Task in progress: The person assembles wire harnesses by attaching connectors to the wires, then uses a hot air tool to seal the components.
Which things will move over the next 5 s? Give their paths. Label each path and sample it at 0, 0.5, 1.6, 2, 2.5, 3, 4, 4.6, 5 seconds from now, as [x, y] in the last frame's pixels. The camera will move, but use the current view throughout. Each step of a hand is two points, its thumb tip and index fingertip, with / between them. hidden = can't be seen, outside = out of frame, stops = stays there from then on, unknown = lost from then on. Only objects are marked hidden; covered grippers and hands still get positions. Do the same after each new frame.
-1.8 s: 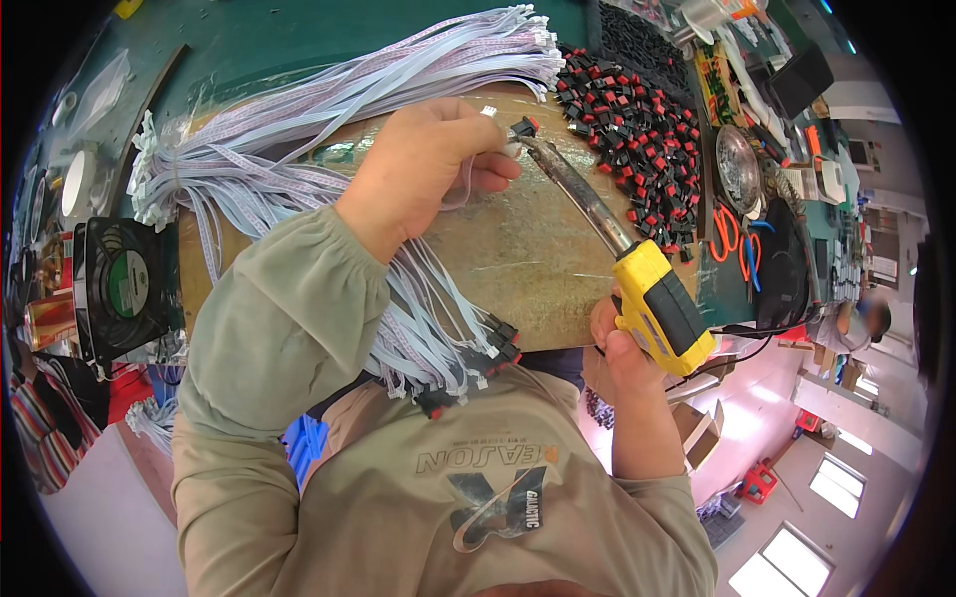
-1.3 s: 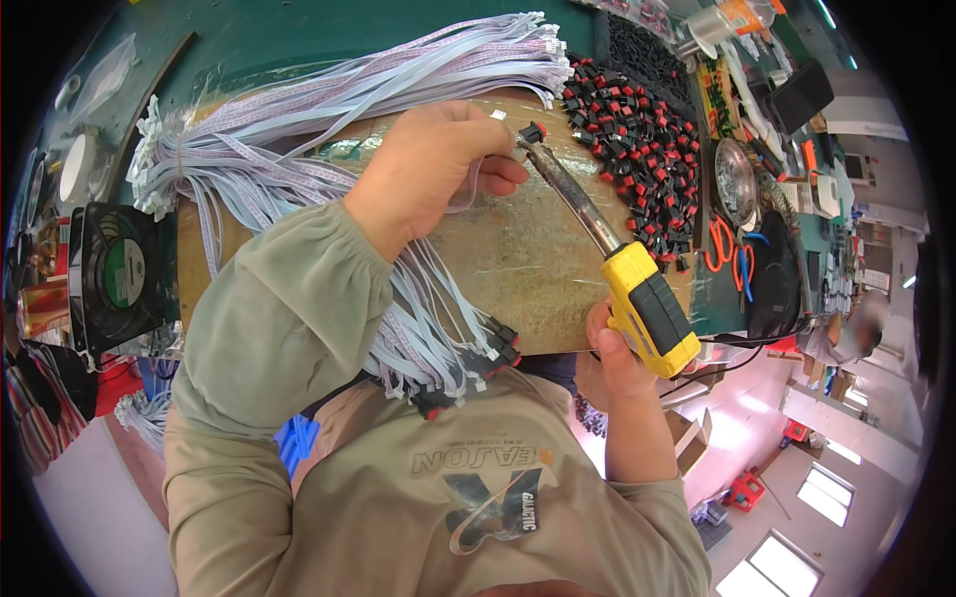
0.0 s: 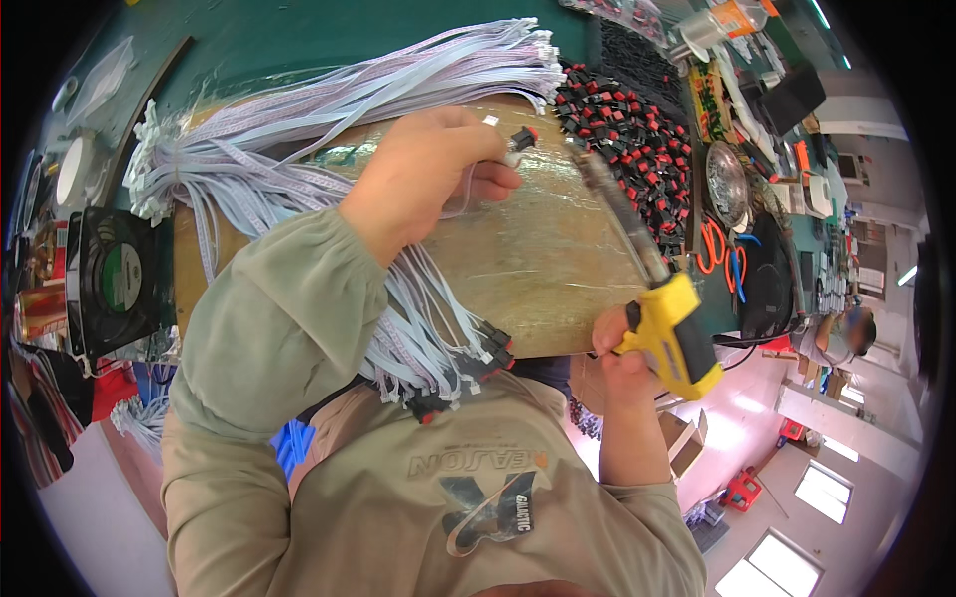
yellow soldering gun: [668, 306] [733, 268] [729, 259] stops
white ribbon cable with attached switch: [468, 188] [440, 185] [509, 159] [516, 166] [505, 164] [495, 166] [445, 243] [464, 248] [464, 248]
white ribbon cable: hidden hidden hidden hidden hidden hidden hidden [387, 136] [525, 164]
left hand: [505, 140]/[501, 146] [481, 142]/[469, 152] [521, 171]/[516, 174] [524, 186]/[515, 186] [528, 188]/[518, 188] [522, 192]/[510, 190] [443, 50]/[459, 32] [531, 155]/[535, 133] [519, 175]/[521, 170]
right hand: [624, 357]/[620, 318] [739, 279]/[720, 272] [560, 185]/[556, 159] [572, 175]/[569, 158] [562, 184]/[556, 161] [550, 190]/[545, 164] [546, 310]/[548, 288] [656, 131]/[658, 119] [609, 142]/[605, 127]

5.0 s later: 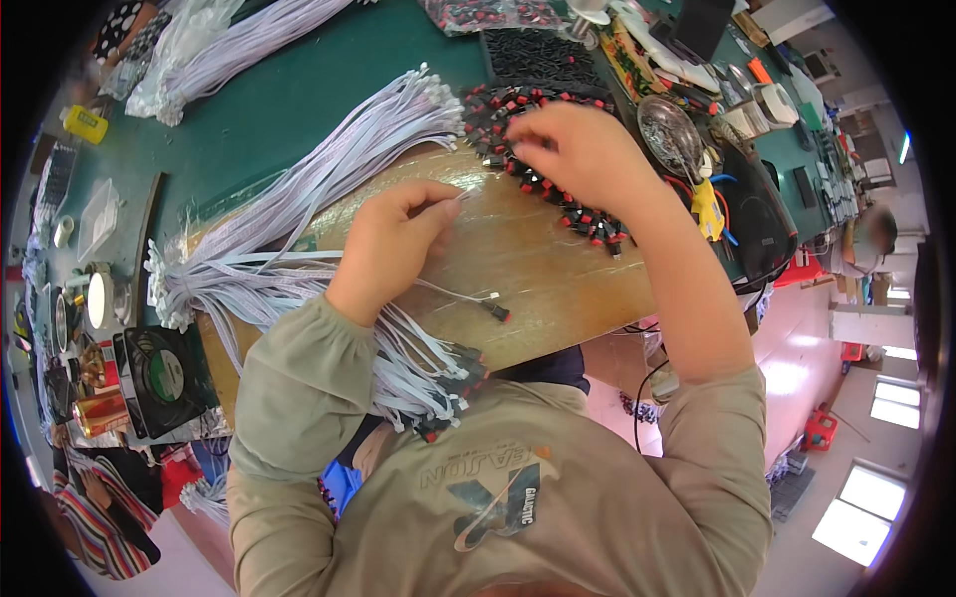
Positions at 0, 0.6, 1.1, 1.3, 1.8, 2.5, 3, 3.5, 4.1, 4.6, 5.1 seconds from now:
white ribbon cable: [460, 197] [454, 190] [427, 216] [417, 210] [415, 209] [417, 207] [416, 209] [433, 170] [431, 173] [441, 179] [432, 174]
black and red push-button switch: hidden hidden hidden hidden hidden hidden hidden hidden hidden [539, 158] [501, 175]
small black heat-shrink sleeves: hidden hidden hidden [467, 106] [452, 144] [447, 155] [441, 162] hidden hidden hidden hidden
left hand: [456, 210]/[461, 203] [449, 199]/[450, 193] [437, 185]/[439, 183] [425, 173]/[430, 169] [421, 165]/[427, 163] [424, 170]/[431, 163] [425, 169]/[430, 165] [435, 178]/[440, 167] [442, 184]/[441, 179] [447, 187]/[447, 187] [441, 179]/[445, 178]
right hand: [529, 147]/[525, 134] [525, 68]/[531, 54] [531, 50]/[530, 44] [480, 101]/[476, 98] [461, 139]/[458, 141] [459, 149]/[459, 138] [457, 145]/[448, 134] [458, 164]/[452, 159] [527, 164]/[523, 148] [541, 171]/[537, 153] [510, 175]/[497, 162]

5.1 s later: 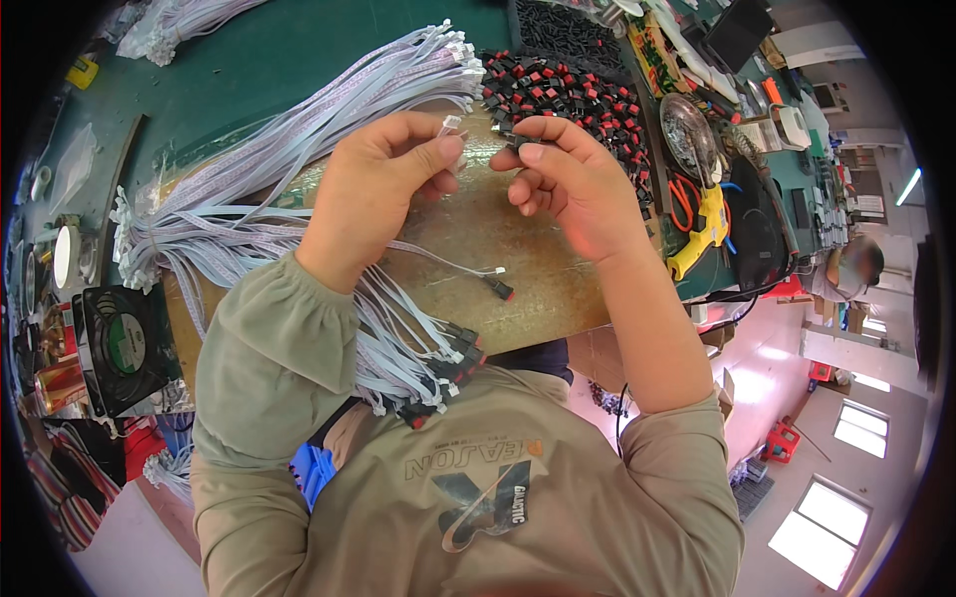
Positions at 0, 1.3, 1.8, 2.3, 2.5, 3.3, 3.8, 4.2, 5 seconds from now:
yellow soldering gun: [713, 216] [713, 216] [713, 216] [713, 216] [713, 216] [713, 216] [713, 216] [710, 216] [622, 227]
white ribbon cable: [445, 133] [446, 134] [445, 133] [443, 133] [417, 184] [408, 191] [395, 193] [401, 189] [404, 191]
black and red push-button switch: [518, 145] [493, 146] [493, 145] [484, 132] [471, 140] [462, 143] [442, 135] stops
left hand: [455, 139]/[457, 140] [455, 141]/[457, 141] [452, 140]/[457, 139] [447, 140]/[451, 144] [444, 139]/[449, 144] [438, 143]/[440, 150] [413, 137]/[414, 149] [419, 131]/[427, 143] [414, 133]/[429, 132]
right hand: [530, 146]/[514, 131] [499, 154]/[490, 135] [499, 155]/[489, 134] [497, 145]/[480, 120] [489, 149]/[469, 124] [481, 154]/[462, 129] [688, 195]/[697, 191] [692, 234]/[697, 267] [620, 291]/[631, 211]

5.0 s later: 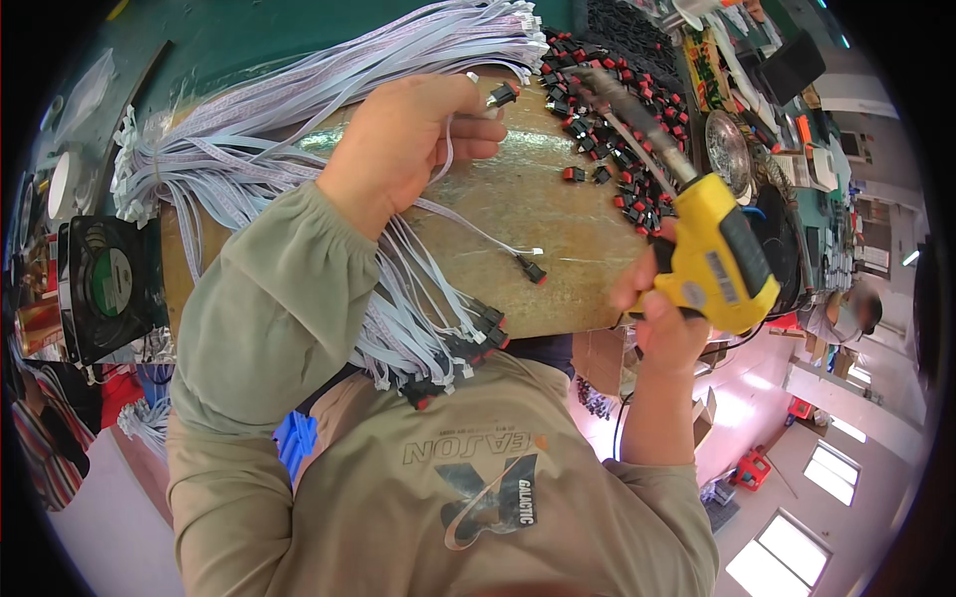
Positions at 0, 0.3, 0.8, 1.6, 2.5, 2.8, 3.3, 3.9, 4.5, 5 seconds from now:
yellow soldering gun: [705, 231] [661, 244] [652, 233] [656, 248] [634, 247] [637, 253] [768, 251] [736, 241] stops
white ribbon cable: [448, 152] [444, 150] [443, 150] [437, 150] [429, 153] [427, 155] [459, 147] [500, 146] [565, 136] [545, 129]
black and red push-button switch: [503, 94] [502, 94] [504, 94] [502, 94] [502, 95] [500, 94] [510, 96] [552, 115] [568, 142] [554, 141]
left hand: [473, 93]/[487, 96] [480, 92]/[493, 95] [483, 93]/[498, 93] [485, 89]/[496, 93] [489, 92]/[504, 94] [489, 91]/[502, 96] [475, 92]/[489, 100] [513, 110]/[507, 122] [532, 149]/[522, 149] [528, 156]/[513, 154]
right hand: [659, 295]/[675, 218] [621, 311]/[630, 235] [613, 298]/[622, 242] [610, 306]/[624, 243] [589, 297]/[610, 259] [598, 302]/[611, 269] [763, 269]/[736, 247] [739, 256]/[729, 277] [569, 153]/[565, 129] [561, 158]/[561, 131]

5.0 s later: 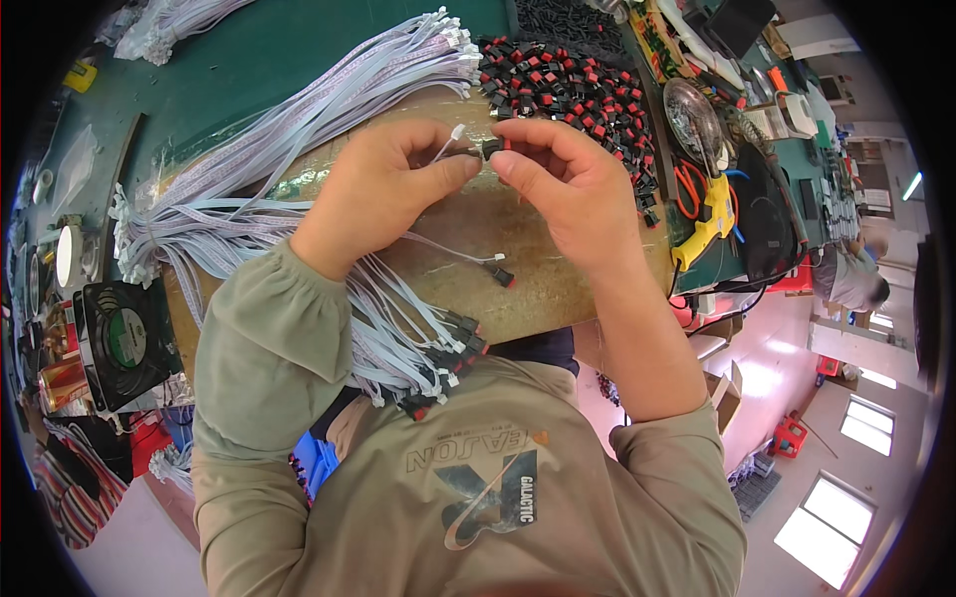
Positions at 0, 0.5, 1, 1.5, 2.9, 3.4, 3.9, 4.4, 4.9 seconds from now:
white ribbon cable: [447, 146] [439, 152] [469, 153] [472, 157] [431, 291] stops
black and red push-button switch: [491, 148] [489, 155] [507, 159] [502, 165] [482, 323] stops
white ribbon cable: hidden hidden hidden hidden hidden [317, 195] [312, 208] [451, 129] [452, 135]
left hand: [472, 167]/[462, 167] [472, 170]/[461, 159] [463, 170]/[457, 157] [466, 174]/[459, 162] [390, 67]/[410, 33] [468, 152]/[483, 131] [486, 156]/[491, 134] [453, 133]/[460, 130] [450, 138]/[459, 139]
right hand: [502, 163]/[501, 136] [500, 172]/[499, 143] [514, 176]/[515, 146] [509, 182]/[509, 151] [546, 199]/[546, 171] [566, 24]/[569, 12] [550, 39]/[552, 28] [582, 16]/[578, 7] [515, 129]/[508, 118]

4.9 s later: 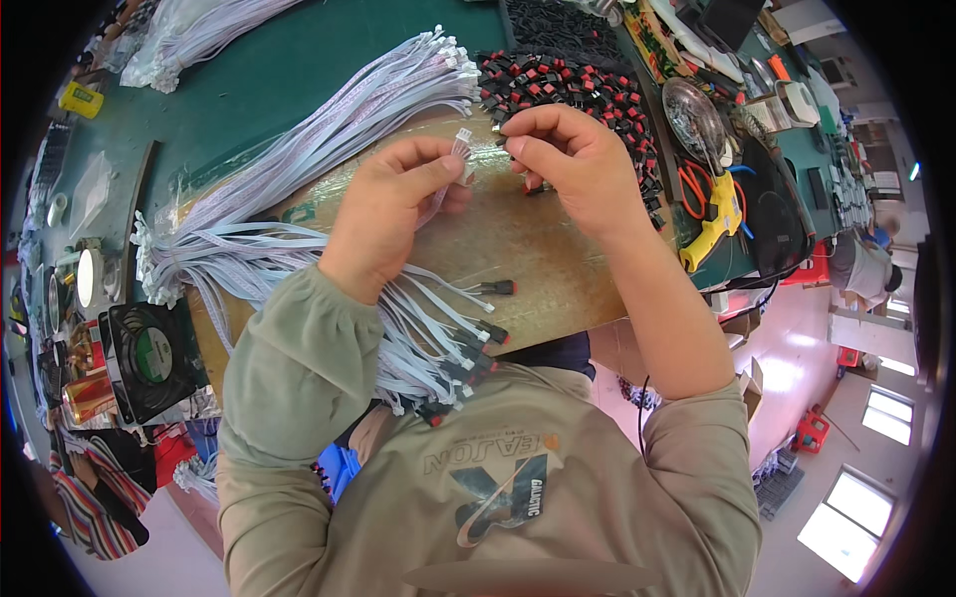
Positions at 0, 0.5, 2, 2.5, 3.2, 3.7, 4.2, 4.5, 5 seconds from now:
white ribbon cable: [456, 154] [458, 155] [465, 154] [474, 160] [469, 153] [470, 169] [467, 159] [464, 151] [456, 150]
small black heat-shrink sleeves: [500, 139] [490, 143] [473, 156] [481, 163] [499, 159] hidden hidden hidden hidden
left hand: [454, 157]/[463, 157] [458, 157]/[463, 157] [463, 163]/[467, 160] [475, 171]/[472, 168] [471, 164]/[474, 157] [478, 176]/[481, 166] [475, 168]/[475, 166] [473, 161]/[475, 160] [469, 159]/[471, 159]
right hand: [516, 144]/[509, 134] [507, 146]/[502, 134] [484, 149]/[477, 114] [490, 156]/[483, 139] [510, 157]/[498, 145] [488, 155]/[478, 140] [536, 190]/[526, 166] [532, 157]/[521, 158] [514, 178]/[510, 154]

